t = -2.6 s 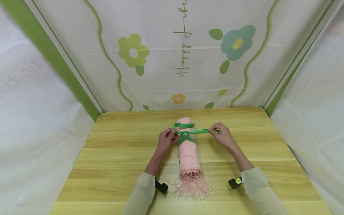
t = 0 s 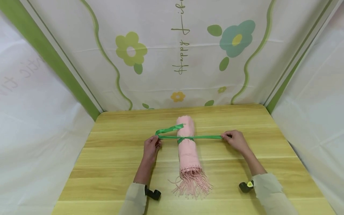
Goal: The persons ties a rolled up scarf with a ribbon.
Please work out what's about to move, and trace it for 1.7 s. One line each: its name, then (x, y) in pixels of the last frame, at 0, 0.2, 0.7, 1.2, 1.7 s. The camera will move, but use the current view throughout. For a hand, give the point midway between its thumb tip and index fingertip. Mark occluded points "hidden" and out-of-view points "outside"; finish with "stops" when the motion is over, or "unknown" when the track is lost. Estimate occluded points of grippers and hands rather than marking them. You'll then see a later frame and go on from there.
left hand: (159, 138) (157, 138) (152, 136) (139, 135) (130, 138)
right hand: (223, 138) (224, 139) (224, 139) (238, 135) (242, 133)

